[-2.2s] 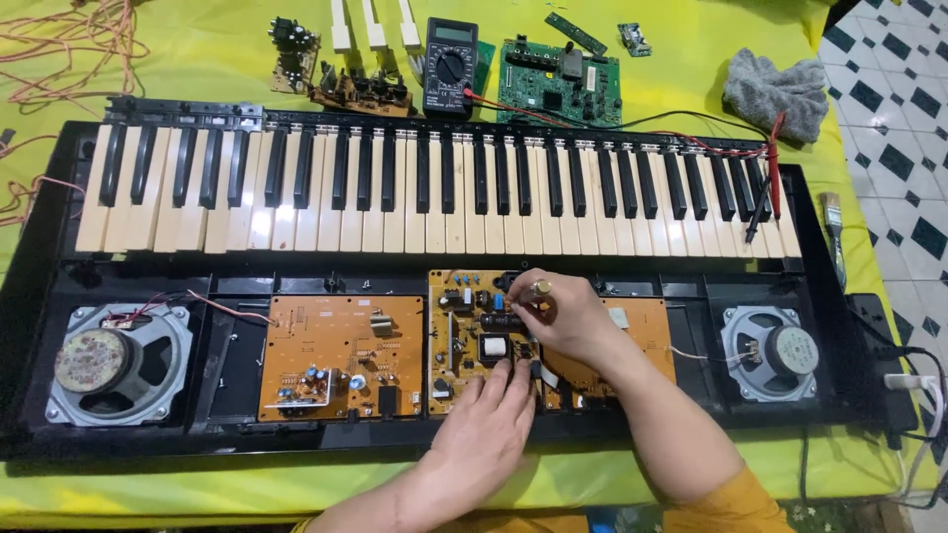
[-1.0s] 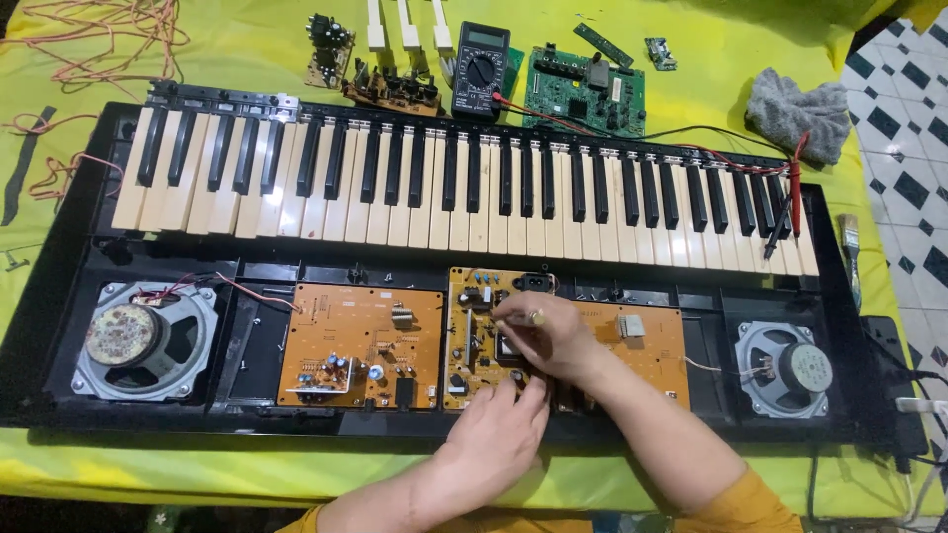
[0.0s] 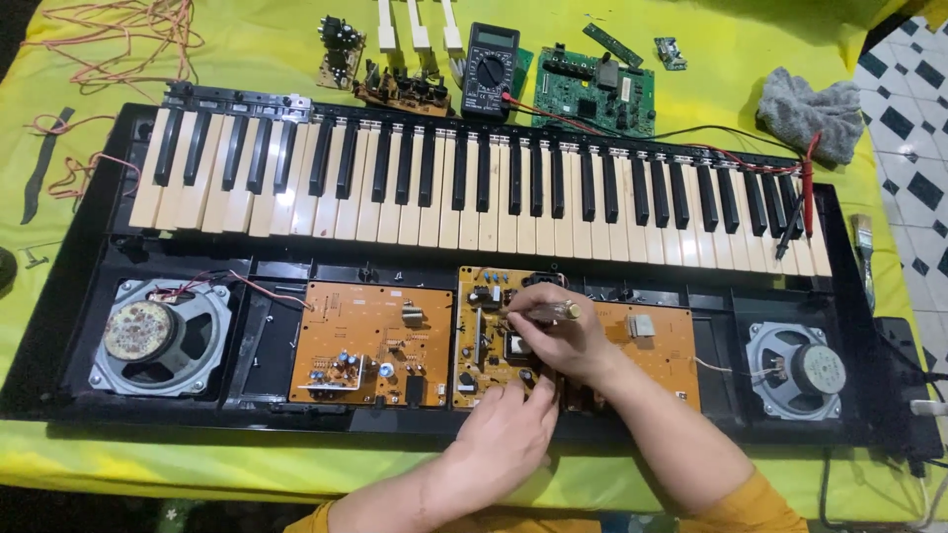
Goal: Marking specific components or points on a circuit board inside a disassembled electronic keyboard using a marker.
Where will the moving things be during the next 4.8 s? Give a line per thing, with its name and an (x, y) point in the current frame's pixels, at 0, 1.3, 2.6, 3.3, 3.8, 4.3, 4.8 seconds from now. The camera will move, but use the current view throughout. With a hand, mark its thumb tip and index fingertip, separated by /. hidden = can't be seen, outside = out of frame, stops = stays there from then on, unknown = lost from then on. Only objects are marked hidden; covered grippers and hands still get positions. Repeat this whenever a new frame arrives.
clear pen-like marker with gold cap: (548, 312) (591, 336) (615, 338) (618, 331) (611, 341) (605, 334) (584, 321)
left hand: (550, 458)/(549, 395) (556, 468)/(557, 382) (495, 319)/(490, 318) (494, 326)/(485, 329) unknown
right hand: (510, 318)/(513, 306) (534, 315)/(540, 322) (557, 308)/(569, 320) (562, 301)/(576, 316) (549, 313)/(559, 322) (547, 310)/(554, 317) (533, 322)/(536, 313)

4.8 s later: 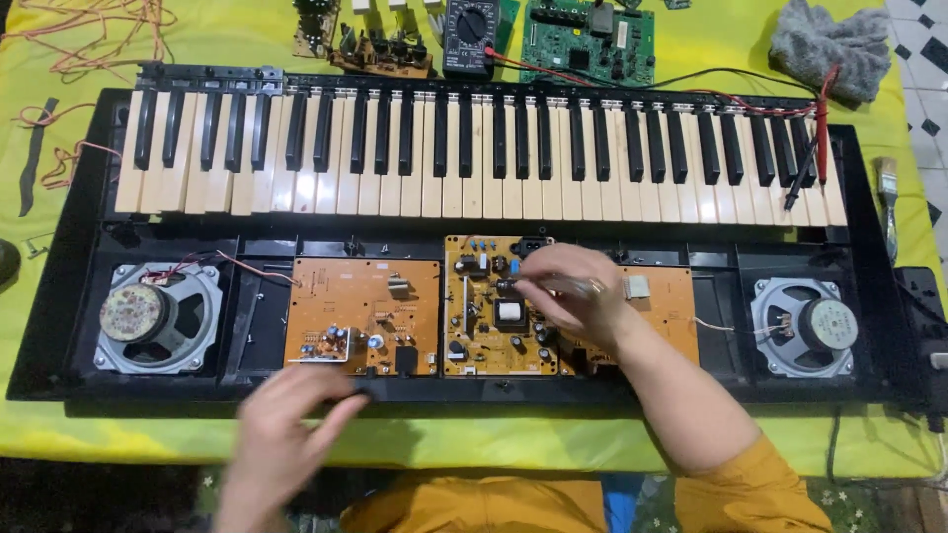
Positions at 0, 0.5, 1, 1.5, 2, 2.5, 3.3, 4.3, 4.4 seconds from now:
clear pen-like marker with gold cap: (566, 284) (529, 301) (518, 296) (517, 304) (522, 310) (517, 309) (523, 320) stops
left hand: (367, 417)/(355, 396) (548, 416)/(553, 352) (545, 379)/(546, 370) (541, 382)/(539, 383) stops
right hand: (514, 288)/(516, 279) (497, 304)/(493, 304) (487, 307)/(485, 299) (484, 307)/(488, 305) (490, 308)/(493, 309) (484, 311)/(489, 310) (492, 330)/(483, 317) (492, 330)/(490, 327) (493, 330)/(491, 327)

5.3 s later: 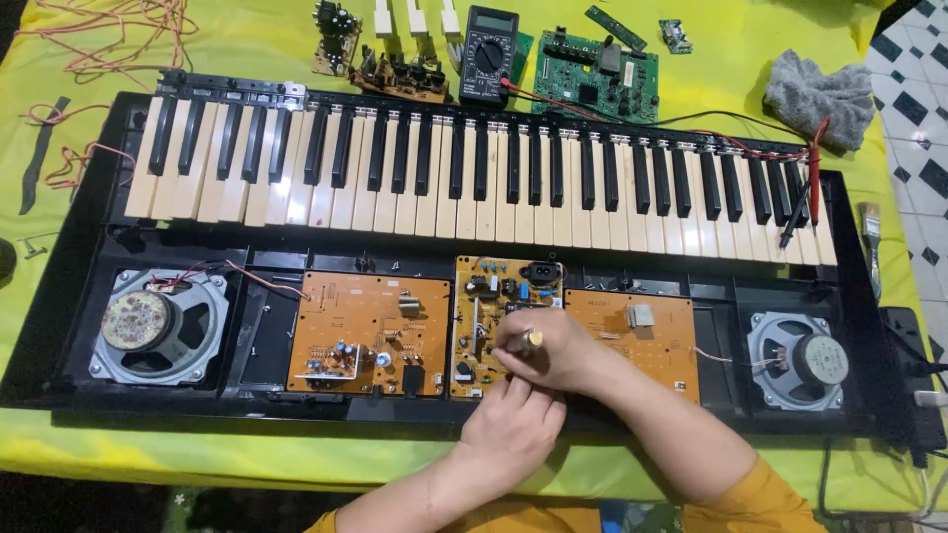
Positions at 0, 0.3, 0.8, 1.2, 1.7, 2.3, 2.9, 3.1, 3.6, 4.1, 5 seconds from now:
clear pen-like marker with gold cap: (523, 341) (521, 342) (528, 339) (513, 356) (511, 357) (525, 380) (526, 380) (532, 364) (531, 369) (514, 366) (519, 345)
left hand: (547, 404)/(548, 406) (545, 405)/(545, 410) (546, 405)/(547, 405) (557, 454)/(570, 414) (560, 450)/(574, 419) (570, 461)/(575, 448) (564, 458)/(561, 456) (566, 458)/(558, 457) (565, 458)/(553, 463) stops
right hand: (491, 350)/(498, 345) (489, 353)/(495, 348) (492, 350)/(497, 345) (478, 380)/(484, 366) (473, 368)/(486, 364) (493, 387)/(499, 389) (503, 388)/(510, 393) (500, 374)/(502, 378) (505, 378)/(505, 381) (479, 377)/(486, 371) (479, 363)/(486, 356)

